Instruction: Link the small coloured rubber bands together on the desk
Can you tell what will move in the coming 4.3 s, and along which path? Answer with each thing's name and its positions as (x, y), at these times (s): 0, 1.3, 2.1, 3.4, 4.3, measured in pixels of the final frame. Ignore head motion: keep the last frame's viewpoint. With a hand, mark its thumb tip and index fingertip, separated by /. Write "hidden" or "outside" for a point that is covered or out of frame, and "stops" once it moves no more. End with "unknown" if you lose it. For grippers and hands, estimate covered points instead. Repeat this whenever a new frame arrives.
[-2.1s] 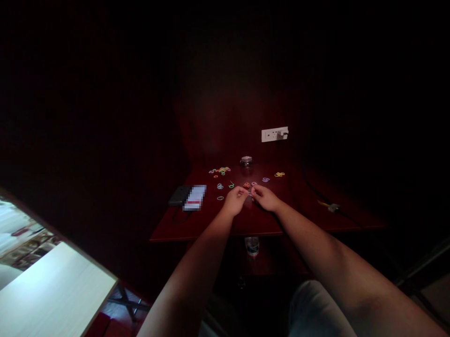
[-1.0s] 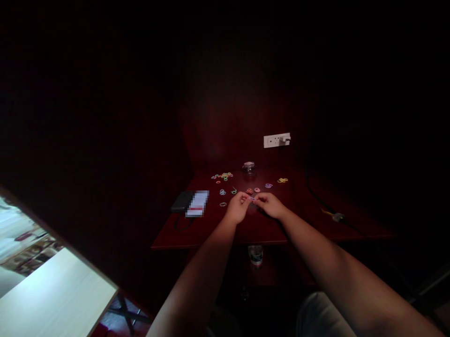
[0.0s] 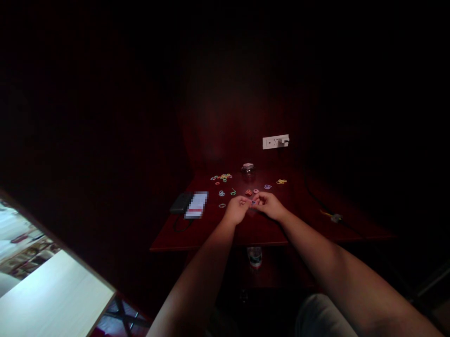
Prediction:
right hand: (250, 207)/(253, 203) (252, 202)/(255, 199) (252, 202)/(256, 204) (253, 199)/(255, 204) (253, 196)/(258, 206)

